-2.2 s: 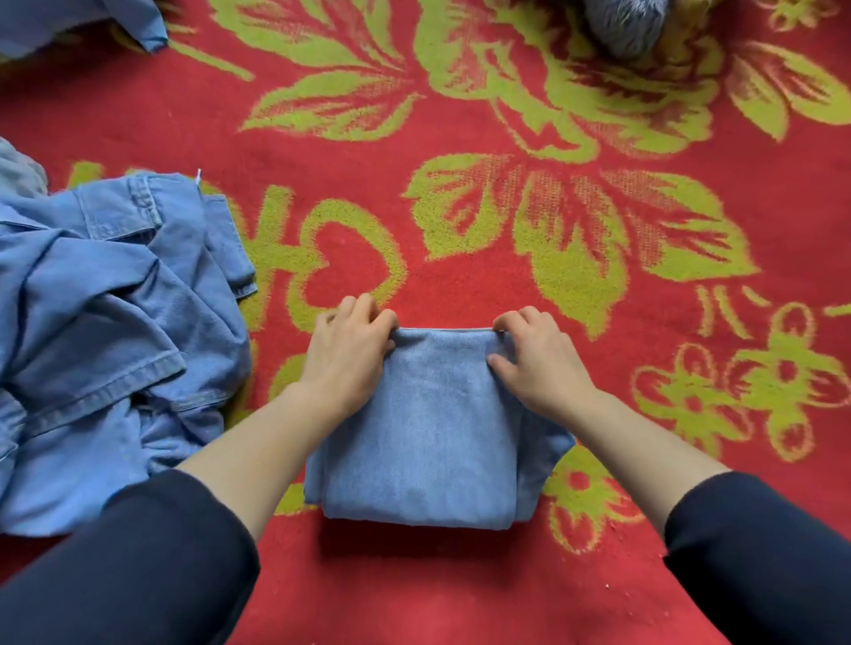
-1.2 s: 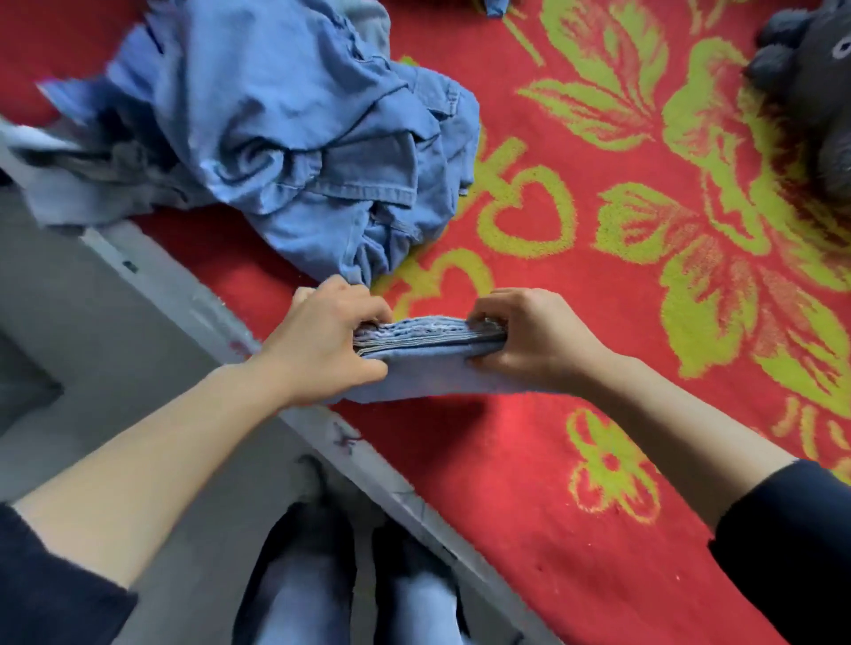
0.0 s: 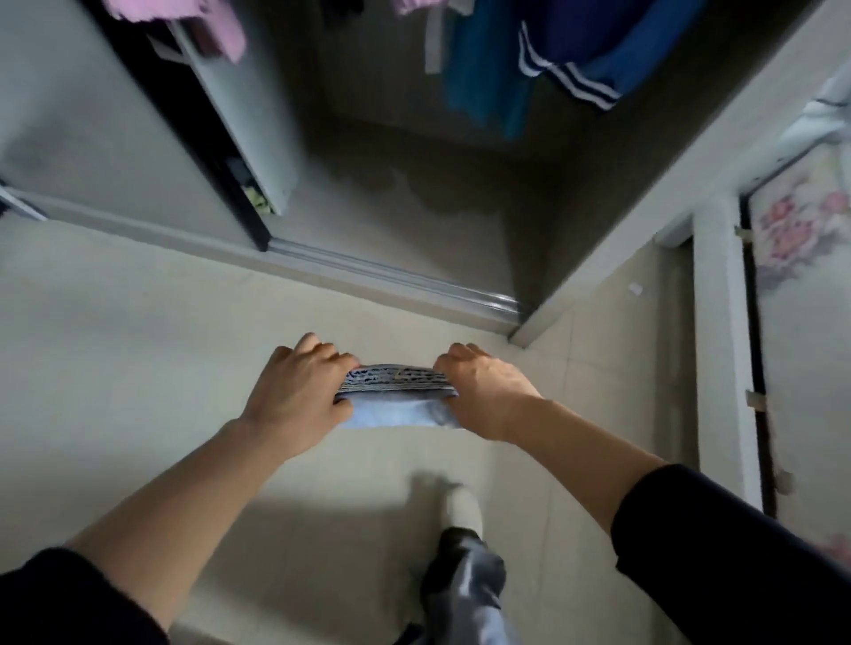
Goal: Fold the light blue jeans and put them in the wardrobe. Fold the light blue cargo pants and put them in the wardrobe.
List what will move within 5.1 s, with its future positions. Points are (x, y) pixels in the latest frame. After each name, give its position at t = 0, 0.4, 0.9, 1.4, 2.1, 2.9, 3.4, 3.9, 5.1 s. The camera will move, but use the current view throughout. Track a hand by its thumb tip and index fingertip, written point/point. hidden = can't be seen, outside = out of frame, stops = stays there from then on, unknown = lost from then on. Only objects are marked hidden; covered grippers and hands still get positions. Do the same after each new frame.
light blue jeans: (396, 396) (358, 268) (347, 181) (348, 183) (349, 150) (352, 149) (352, 149) hidden hidden
left hand: (346, 391)/(362, 364) (316, 249)/(328, 234) (310, 160)/(313, 145) (321, 209)/(325, 190) (327, 167)/(328, 150) (356, 211)/(358, 194) (379, 131)/(390, 140) (653, 167)/(659, 183) outside
right hand: (438, 391)/(435, 367) (391, 258)/(388, 246) (366, 173)/(367, 160) (367, 205)/(361, 196) (355, 183)/(366, 162) (380, 210)/(394, 202) (403, 164)/(437, 156) (681, 237)/(754, 247) outside

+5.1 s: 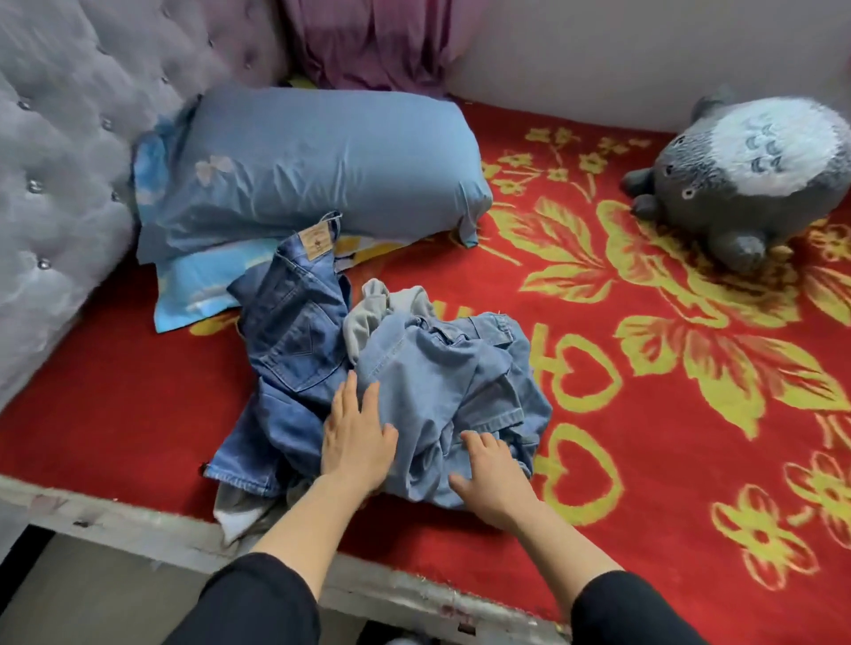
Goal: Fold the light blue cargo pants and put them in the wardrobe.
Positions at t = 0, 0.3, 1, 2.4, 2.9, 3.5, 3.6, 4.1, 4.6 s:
light blue cargo pants: (449, 399) (449, 399) (467, 410) outside (751, 514) (753, 512) (754, 518) (780, 524) (747, 520)
left hand: (385, 419)/(368, 376) (395, 363)/(376, 335) (412, 417)/(435, 422) outside (695, 493)/(660, 476) (791, 593)/(821, 596) (728, 538)/(757, 531) (737, 434)/(731, 431) (709, 495)/(706, 494)
right hand: (452, 468)/(462, 437) (463, 416)/(471, 403) (510, 401)/(506, 383) outside (844, 493)/(826, 475) (833, 544)/(850, 536) outside outside (791, 560)/(816, 552)

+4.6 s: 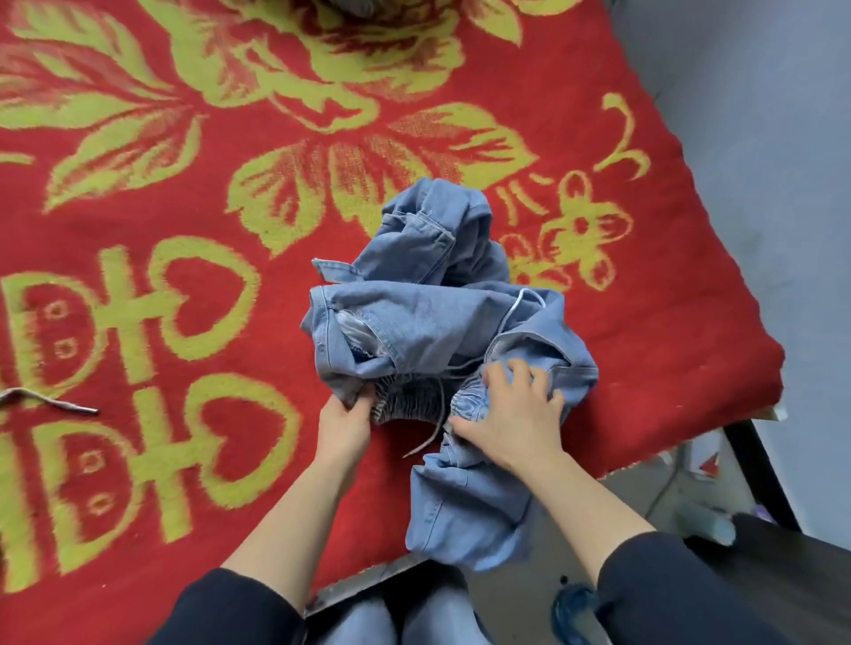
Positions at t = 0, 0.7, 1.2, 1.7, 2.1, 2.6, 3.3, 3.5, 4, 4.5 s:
light blue cargo pants: (452, 359) (472, 429) (404, 230) hidden hidden hidden hidden outside (298, 466) (327, 453)
left hand: (371, 383)/(372, 381) (288, 379)/(307, 350) unknown
right hand: (455, 416)/(487, 381) (662, 397)/(654, 367) unknown

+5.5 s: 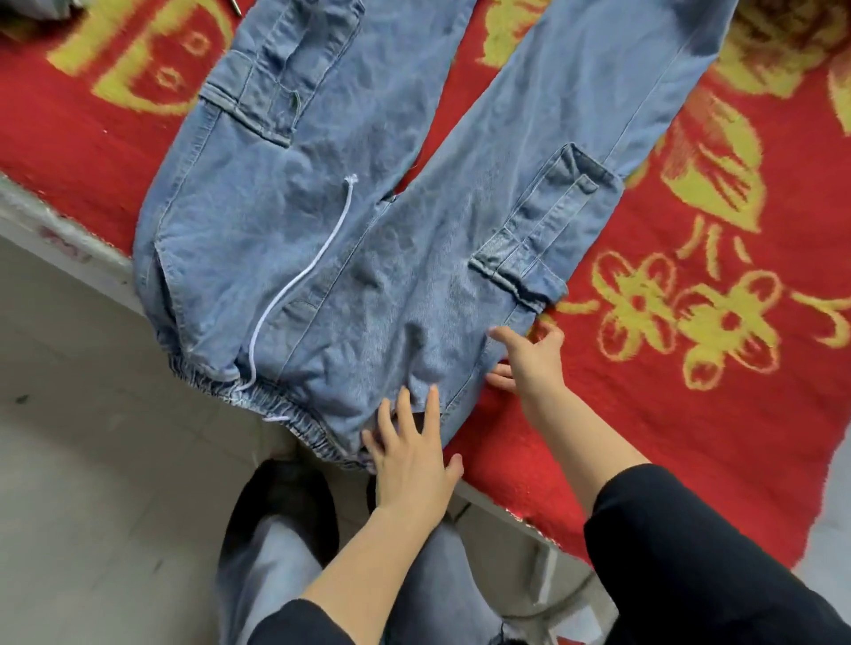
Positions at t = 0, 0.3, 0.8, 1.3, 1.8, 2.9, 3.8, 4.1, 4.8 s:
light blue cargo pants: (392, 219) (391, 220) (323, 148) (312, 97) (302, 68) (387, 76) (383, 13) (365, 36) (333, 78)
left hand: (457, 451)/(428, 383) (391, 431)/(416, 377) (209, 311)/(203, 298) (150, 268)/(142, 295) (128, 234)/(120, 238) (387, 7)/outside outside outside (242, 89)/(204, 43)
right hand: (490, 335)/(524, 327) (491, 314)/(508, 308) (401, 65)/(439, 49) (213, 131)/(247, 118) (199, 81)/(229, 102) outside outside outside (356, 96)/(423, 83)

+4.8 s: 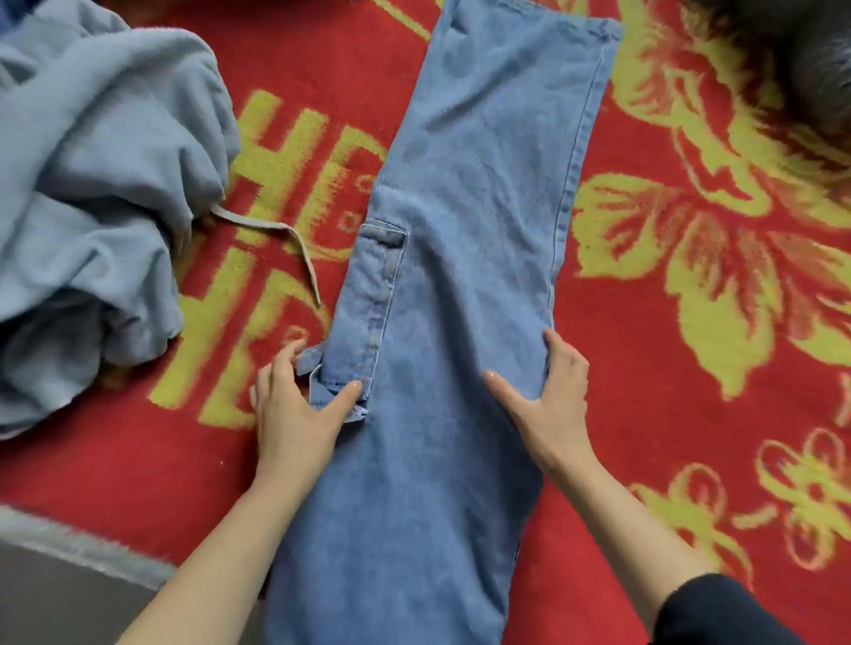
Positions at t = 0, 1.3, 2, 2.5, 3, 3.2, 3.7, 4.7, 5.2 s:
light blue cargo pants: (445, 346) outside (445, 573) (463, 331) (467, 321) (467, 321) (467, 321) (474, 537) (471, 493)
left hand: (358, 387)/(307, 345) outside (339, 433)/(355, 466) (405, 168)/(418, 180) (442, 270)/(436, 192) (426, 378)/(439, 318) (403, 517)/(419, 427) outside/(406, 617) (375, 509)/(366, 491)
right hand: (484, 374)/(539, 329) outside (566, 502)/(577, 488) (556, 214)/(569, 226) (487, 297)/(514, 243) (489, 404)/(503, 346) (471, 530)/(488, 451) outside (563, 478)/(569, 472)

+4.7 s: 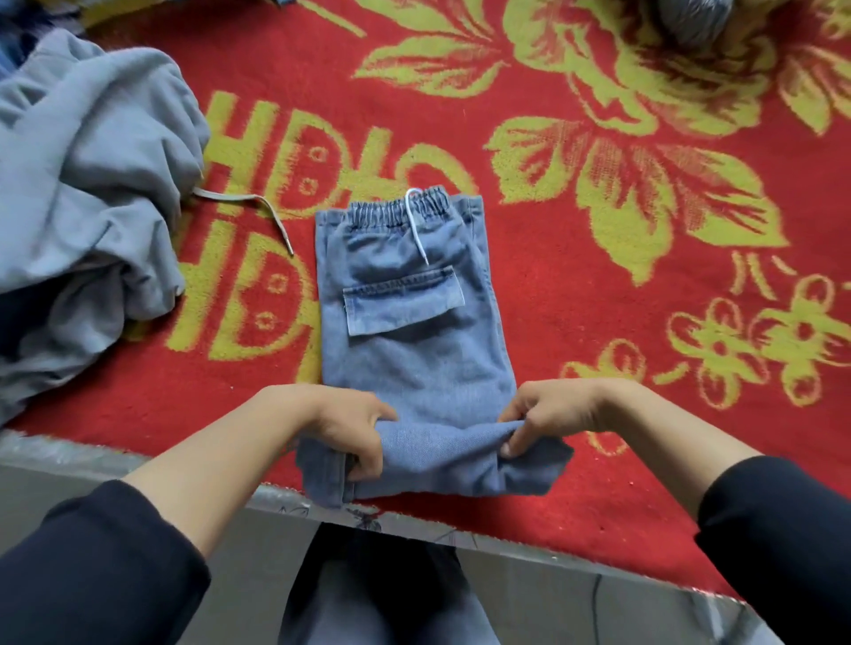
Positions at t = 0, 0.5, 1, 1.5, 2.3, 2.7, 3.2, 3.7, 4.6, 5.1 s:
light blue cargo pants: (419, 372) (412, 341) (412, 315) (415, 328) (413, 395) (199, 535) outside outside outside outside
left hand: (357, 475)/(385, 451) (340, 351)/(333, 342) (367, 237)/(370, 216) (395, 246)/(379, 219) (379, 393)/(367, 342) (147, 619)/(111, 568) outside outside outside outside
right hand: (505, 455)/(501, 459) (480, 326)/(483, 320) (453, 220)/(454, 211) (431, 267)/(417, 208) (439, 350)/(426, 330) (214, 509)/(185, 482) outside outside outside outside

